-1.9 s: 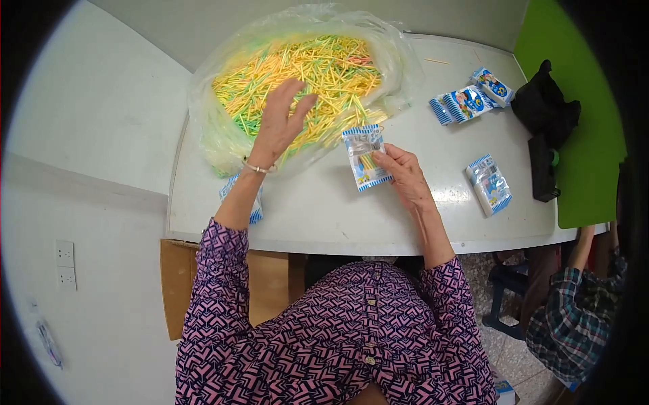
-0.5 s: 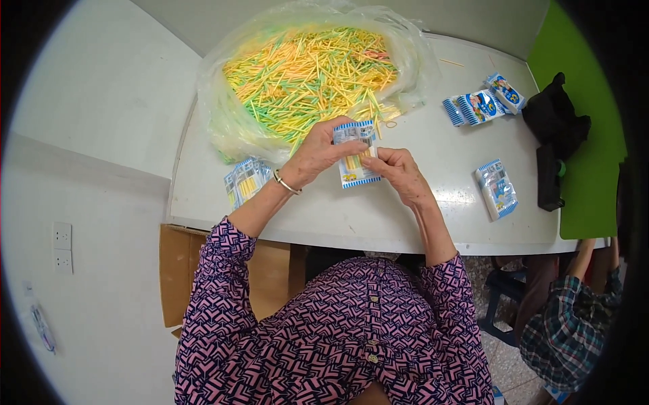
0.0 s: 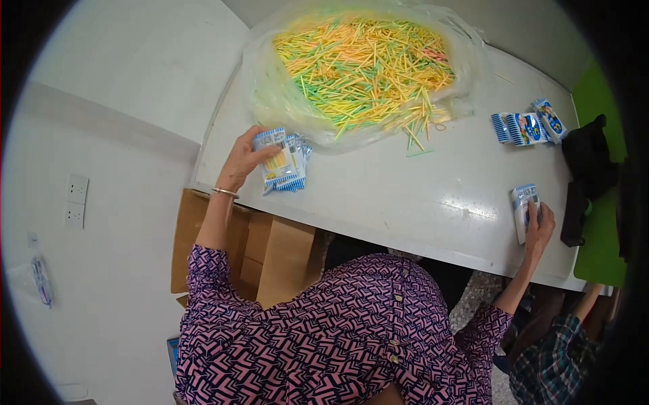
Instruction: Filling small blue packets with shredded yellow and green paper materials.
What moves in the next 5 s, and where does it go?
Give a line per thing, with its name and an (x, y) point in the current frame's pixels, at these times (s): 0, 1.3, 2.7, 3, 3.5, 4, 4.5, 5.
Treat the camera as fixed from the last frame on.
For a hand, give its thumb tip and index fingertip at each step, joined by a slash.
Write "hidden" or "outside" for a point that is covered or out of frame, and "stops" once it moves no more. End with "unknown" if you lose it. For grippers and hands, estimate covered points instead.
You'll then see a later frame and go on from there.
small blue and white packet: (526, 211) (407, 179) (403, 164) (409, 160) (416, 81) (402, 73) (402, 88) (402, 135)
bunch of green and yellow sticks: hidden hidden hidden hidden (338, 57) (373, 83) (348, 68) (380, 84)
left hand: (279, 149)/(276, 136) (406, 159)/(403, 153) (346, 103)/(344, 91) (344, 102)/(341, 96) (347, 46)/(353, 55) (385, 72)/(387, 80) (341, 46)/(358, 60) (386, 63)/(406, 86)
right hand: (535, 205)/(542, 203) (414, 170)/(414, 169) (414, 168)/(415, 181) (417, 163)/(416, 177) (414, 91)/(406, 90) (400, 76)/(387, 72) (409, 97)/(403, 100) (412, 141)/(405, 145)

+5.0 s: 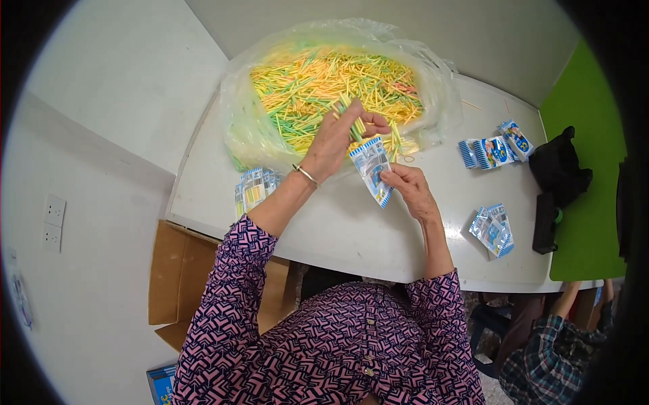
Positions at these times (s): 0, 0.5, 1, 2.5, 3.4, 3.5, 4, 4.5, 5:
small blue and white packet: (373, 170) (371, 173) (368, 183) (369, 183) (376, 177) (397, 177) (437, 174) (383, 177) (376, 181)
bunch of green and yellow sticks: (353, 122) (350, 129) (349, 134) (352, 154) (378, 182) (396, 181) (436, 178) (384, 181) (377, 185)
few thin yellow and green sticks: hidden hidden hidden hidden hidden hidden (399, 126) (337, 97) (372, 142)
left hand: (359, 100)/(377, 123) (357, 115)/(368, 125) (354, 114)/(382, 133) (360, 145)/(370, 147) (376, 155)/(381, 147) (387, 139)/(392, 134) (394, 138)/(399, 136) (347, 95)/(343, 92) (377, 140)/(379, 146)
right hand: (383, 174)/(375, 178) (376, 174)/(372, 177) (378, 181)/(380, 191) (377, 186)/(370, 187) (375, 186)/(368, 182) (394, 188)/(388, 184) (433, 179)/(426, 175) (383, 187)/(379, 191) (376, 190)/(371, 193)

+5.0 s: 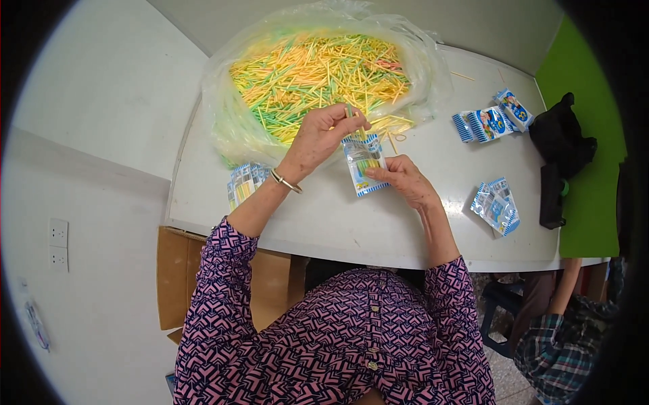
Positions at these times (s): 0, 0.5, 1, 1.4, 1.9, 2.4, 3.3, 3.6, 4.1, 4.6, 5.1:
small blue and white packet: (365, 164) (367, 163) (369, 166) (346, 190) (310, 211) stops
small blue and white packet: (495, 207) (495, 207) (495, 207) (495, 207) (491, 198) (424, 181) (376, 189) (377, 183) (377, 183) (379, 178) (390, 159)
bunch of green and yellow sticks: (367, 168) (368, 168) (369, 170) (346, 195) (311, 216) stops
few thin yellow and green sticks: (356, 124) (341, 94) hidden hidden hidden hidden hidden hidden hidden hidden hidden
left hand: (360, 122)/(364, 127) (355, 103)/(361, 98) (365, 147)/(378, 127) (347, 175)/(354, 162) (355, 200)/(361, 182) (413, 180)/(416, 175) (370, 173)/(369, 165) (309, 86)/(306, 77) (314, 77)/(311, 72) (300, 85)/(298, 80) (306, 69)/(297, 71)
right hand: (367, 173)/(364, 176) (367, 173)/(362, 173) (366, 167)/(360, 171) (385, 188)/(388, 173) (492, 194)/(500, 185) (426, 176)/(433, 161) (386, 182)/(385, 180) (388, 179)/(387, 180) (388, 178)/(386, 179) (389, 174)/(386, 177) (399, 156)/(396, 166)

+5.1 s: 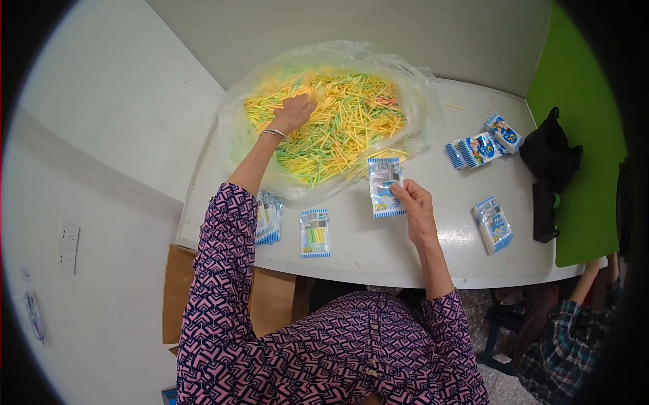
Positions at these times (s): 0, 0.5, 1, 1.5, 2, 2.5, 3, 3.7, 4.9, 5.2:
small blue and white packet: (386, 187) (387, 135) (386, 131) (389, 132) (363, 165) (367, 185) (372, 193) (359, 165) (358, 183) (328, 205)
bunch of mostly yellow sticks: (307, 97) (346, 124) (357, 141) (334, 125) (316, 121) (343, 139) (358, 152) (359, 170) (358, 187) (328, 210)
left hand: (314, 106)/(306, 107) (348, 111)/(361, 117) (368, 133)/(373, 134) (343, 118)/(342, 115) (325, 111)/(331, 118) (352, 120)/(364, 137) (368, 144)/(384, 159) (361, 163)/(355, 130) (366, 173)/(368, 162) (337, 197)/(342, 186)
right hand: (395, 185)/(393, 194) (384, 138)/(378, 133) (386, 137)/(380, 133) (394, 137)/(390, 130) (371, 163)/(368, 165) (374, 183)/(370, 187) (376, 193)/(370, 196) (370, 165)/(362, 159) (360, 195)/(355, 193) (397, 199)/(400, 190)

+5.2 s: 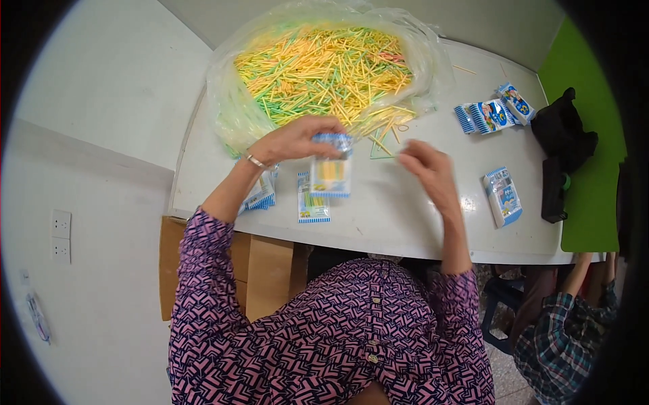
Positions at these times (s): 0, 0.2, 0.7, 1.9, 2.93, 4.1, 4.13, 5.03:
small blue and white packet: (331, 165) (315, 177) hidden (314, 186) stops
small blue and white packet: (502, 196) (503, 184) (495, 182) (451, 166) (401, 189) (432, 182) (432, 182) (440, 150)
bunch of mostly yellow sticks: (331, 170) (311, 183) hidden hidden hidden (313, 190) stops
left hand: (341, 156)/(346, 143) (315, 171)/(320, 150) (424, 194)/(437, 180) (434, 146)/(431, 145) (388, 159)/(390, 148) (318, 61)/(315, 55) (318, 60)/(315, 53) (325, 50)/(325, 57)
right hand: (407, 160)/(410, 151) (499, 180)/(511, 173) (492, 175)/(499, 174) (441, 174)/(452, 159) (412, 187)/(411, 189) (442, 180)/(438, 186) (442, 180)/(438, 185) (444, 154)/(437, 161)

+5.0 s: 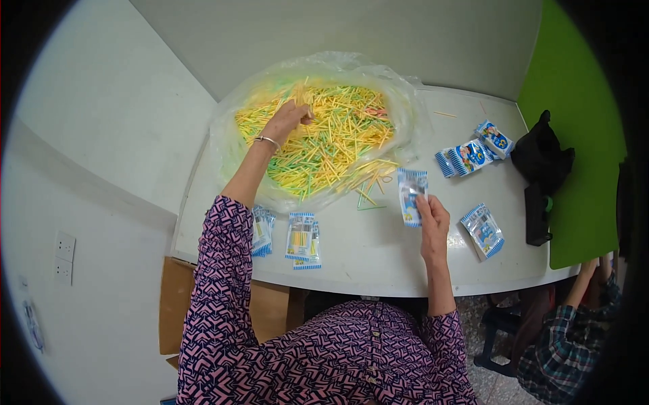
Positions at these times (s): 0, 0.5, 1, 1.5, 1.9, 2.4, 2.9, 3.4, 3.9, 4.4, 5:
small blue and white packet: (413, 196) (368, 124) (369, 126) (378, 132) (378, 134) (366, 174) (375, 189) (376, 201) (377, 194) (388, 203) (405, 198)
bunch of yellow sticks: (301, 102) (344, 159) (338, 147) (342, 138) (347, 141) (337, 129) (356, 153) (356, 165) (378, 196) (388, 208) (402, 203)
left hand: (309, 110)/(309, 116) (347, 138)/(357, 141) (337, 126)/(344, 130) (360, 132)/(357, 131) (361, 139)/(360, 136) (323, 102)/(337, 112) (355, 131)/(371, 148) (359, 146)/(373, 156) (367, 161)/(379, 159) (383, 173)/(389, 169) (365, 197)/(368, 193)
right hand: (419, 199)/(413, 206) (368, 127)/(363, 129) (368, 130)/(360, 131) (374, 136)/(364, 130) (376, 138)/(367, 132) (376, 168)/(374, 175) (382, 185)/(374, 189) (382, 198)/(375, 202) (386, 192)/(378, 195) (389, 203)/(383, 202) (407, 199)/(400, 192)

